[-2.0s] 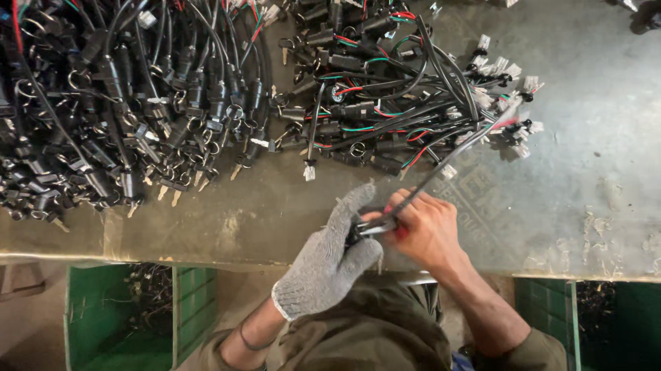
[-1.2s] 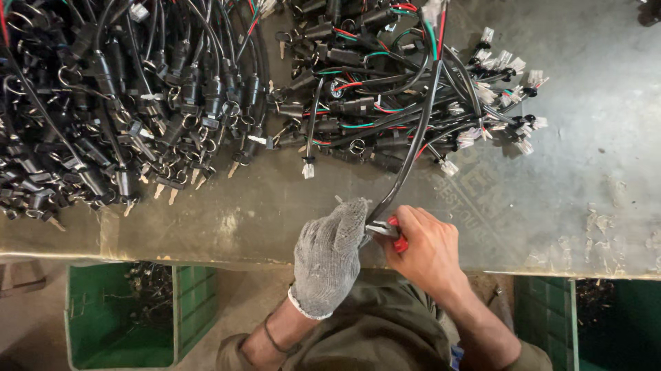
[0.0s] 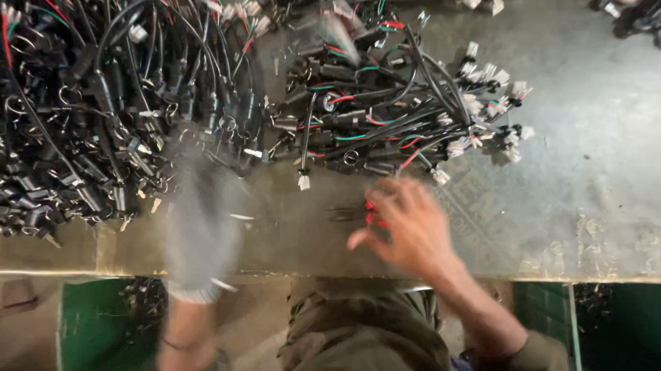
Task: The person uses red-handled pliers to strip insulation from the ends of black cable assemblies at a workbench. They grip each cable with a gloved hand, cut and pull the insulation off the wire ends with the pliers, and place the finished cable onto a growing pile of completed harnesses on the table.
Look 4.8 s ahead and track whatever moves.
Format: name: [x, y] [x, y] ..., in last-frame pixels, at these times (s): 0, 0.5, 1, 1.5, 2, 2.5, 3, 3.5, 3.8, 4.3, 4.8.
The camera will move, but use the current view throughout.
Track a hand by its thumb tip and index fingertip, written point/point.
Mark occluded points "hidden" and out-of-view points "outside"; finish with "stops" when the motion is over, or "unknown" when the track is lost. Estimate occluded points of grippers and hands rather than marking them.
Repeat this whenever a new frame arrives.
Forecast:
black key-switch cable assembly: [253, 57] [119, 27] stops
black key-switch cable assembly: hidden outside [422, 168] [326, 239] [435, 247] [359, 146] [293, 214] [315, 189] [302, 198] [326, 168] [361, 133]
left hand: [244, 174]/[207, 138] [331, 181]/[318, 135] [382, 254]/[396, 231] [300, 195]/[330, 195] [421, 260]/[429, 250] [338, 210]/[358, 200] [365, 229]/[340, 188] [361, 231]/[348, 200] [369, 243]/[379, 214] [372, 242]/[376, 235] [351, 216]/[356, 203]
right hand: [357, 225]/[380, 192] [474, 10]/[466, 9] [435, 187]/[409, 183] [373, 262]/[363, 238] [483, 213]/[442, 229] [401, 169]/[398, 139] [383, 225]/[371, 199] [375, 229]/[366, 218] [374, 233]/[361, 228] [372, 244]/[362, 218] [370, 225]/[385, 198]

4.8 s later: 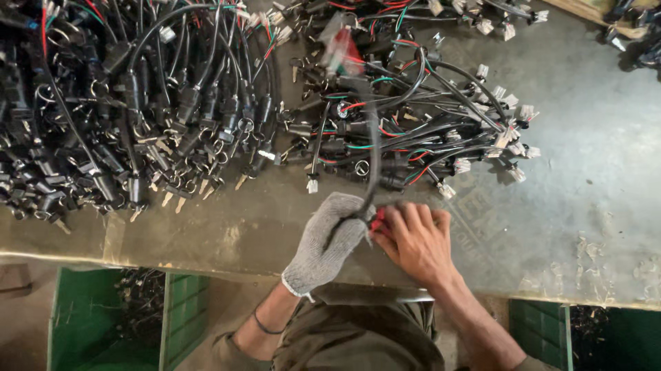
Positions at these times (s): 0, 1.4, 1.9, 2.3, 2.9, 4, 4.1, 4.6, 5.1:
red-handled pliers: [380, 220] [397, 241] [388, 244] [386, 244] [396, 212] stops
black key-switch cable assembly: [374, 144] [408, 163] [411, 160] [423, 204] [167, 58] hidden hidden hidden hidden
black key-switch cable assembly: [415, 86] [415, 86] [415, 86] [415, 86] [418, 83] [352, 250] [335, 266] [372, 234] [456, 256]
left hand: [359, 223]/[364, 211] [370, 253]/[361, 211] [364, 255]/[357, 205] [372, 270]/[370, 219] [219, 148]/[158, 101] [282, 216]/[313, 190] [276, 215]/[312, 189] [373, 257]/[388, 264] [431, 280]/[434, 272]
right hand: [375, 234]/[390, 209] [386, 248]/[395, 236] [373, 247]/[383, 233] [378, 247]/[378, 234] [409, 121]/[408, 89] [361, 262]/[366, 250] [350, 275]/[354, 265] [418, 243]/[413, 221] [604, 190]/[536, 219]

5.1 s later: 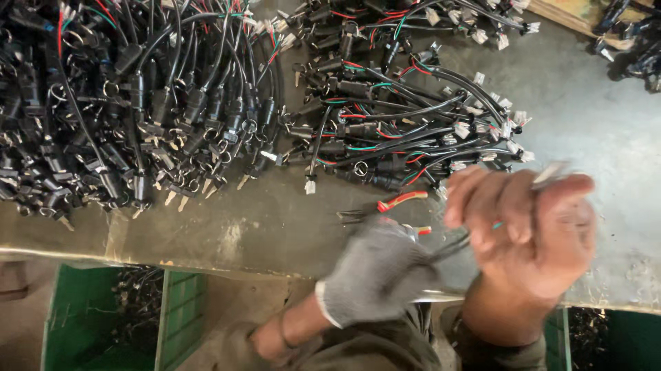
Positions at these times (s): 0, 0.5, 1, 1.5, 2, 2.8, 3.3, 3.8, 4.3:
red-handled pliers: [387, 214] [387, 214] [387, 214] [387, 214] [387, 214] [393, 216] [397, 237] stops
black key-switch cable assembly: [449, 249] [279, 200] [301, 207] [319, 193] [303, 246] [385, 140] [433, 193] [403, 153] [408, 150]
left hand: [427, 278]/[429, 270] [352, 220]/[350, 200] [377, 240]/[366, 212] [382, 244]/[382, 225] [376, 282]/[381, 268] [361, 239]/[370, 223] [364, 241]/[375, 218] [379, 256]/[366, 202] [362, 241]/[367, 203]
right hand: [590, 189]/[526, 216] [363, 236]/[360, 212] [389, 238]/[380, 212] [389, 240]/[379, 238] [387, 280]/[362, 257] [384, 233]/[394, 212] [388, 237]/[394, 221] [383, 246]/[395, 228] [387, 246]/[400, 236]

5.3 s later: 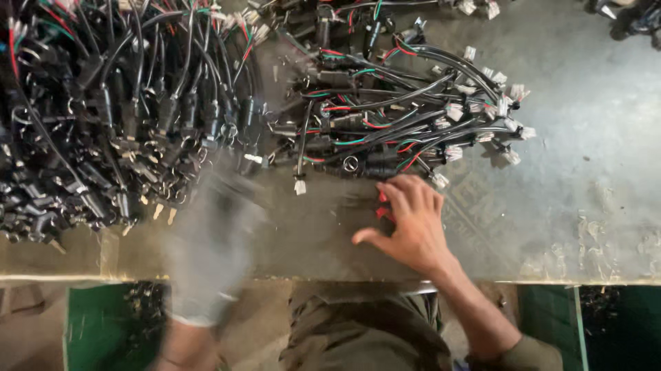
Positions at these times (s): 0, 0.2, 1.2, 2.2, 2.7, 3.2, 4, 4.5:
black key-switch cable assembly: [463, 64] [463, 64] [329, 236] [450, 251] [276, 201] [278, 212] [310, 176] [332, 156]
left hand: [266, 192]/[230, 144] [187, 136]/[103, 87] [377, 212]/[384, 199] [404, 282]/[409, 269] [347, 216]/[345, 202] [374, 241]/[348, 184] [366, 238]/[378, 212] [372, 230]/[376, 203]
right hand: [367, 219]/[387, 184] [395, 148]/[394, 122] [352, 247]/[339, 247] [611, 197]/[542, 232] [369, 228]/[369, 206] [390, 232]/[375, 208] [369, 231]/[363, 231] [383, 216]/[382, 201]

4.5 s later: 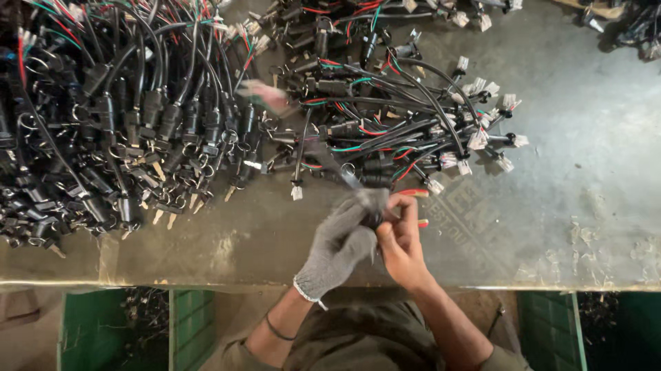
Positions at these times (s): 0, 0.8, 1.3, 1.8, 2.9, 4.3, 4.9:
red-handled pliers: [398, 205] [400, 230] [385, 236] [388, 239] [377, 239] [380, 206] [380, 206]
black key-switch cable assembly: [330, 163] [394, 148] [405, 190] [399, 150] [403, 197] hidden hidden
black key-switch cable assembly: [438, 103] [438, 103] [438, 103] [438, 103] [438, 103] [398, 204] [320, 218]
left hand: [370, 236]/[373, 209] [353, 241]/[372, 228] [370, 279]/[370, 222] [372, 259]/[355, 209] [365, 256]/[355, 209] [349, 221]/[363, 213] [330, 234]/[330, 215]
right hand: [380, 223]/[380, 207] [380, 233]/[388, 219] [370, 235]/[383, 222] [381, 244]/[381, 221] [367, 250]/[371, 231] [383, 233]/[396, 207] [364, 238]/[370, 226]

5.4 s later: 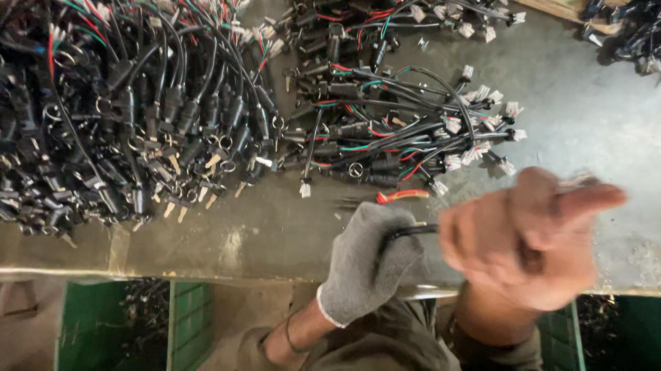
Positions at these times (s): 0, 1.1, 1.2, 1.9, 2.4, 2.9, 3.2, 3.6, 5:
red-handled pliers: [387, 203] [387, 203] [387, 203] [387, 203] [387, 203] [387, 203] [382, 207] [412, 221] [395, 233]
black key-switch cable assembly: [426, 229] [284, 237] [295, 224] [305, 202] [309, 219] [350, 150] [347, 143] [399, 145] [400, 145]
left hand: [411, 242]/[403, 221] [382, 236]/[366, 205] [385, 243]/[370, 207] [378, 235]/[368, 201] [370, 259]/[382, 239] [380, 233]/[385, 200] [351, 225]/[360, 211] [357, 232]/[374, 218] [363, 241]/[360, 205]
right hand: [592, 201]/[590, 203] [396, 231]/[385, 209] [397, 233]/[386, 211] [383, 230]/[367, 225] [372, 254]/[357, 237] [393, 219]/[394, 208] [374, 231]/[391, 202] [389, 233]/[386, 223] [382, 244]/[396, 234]

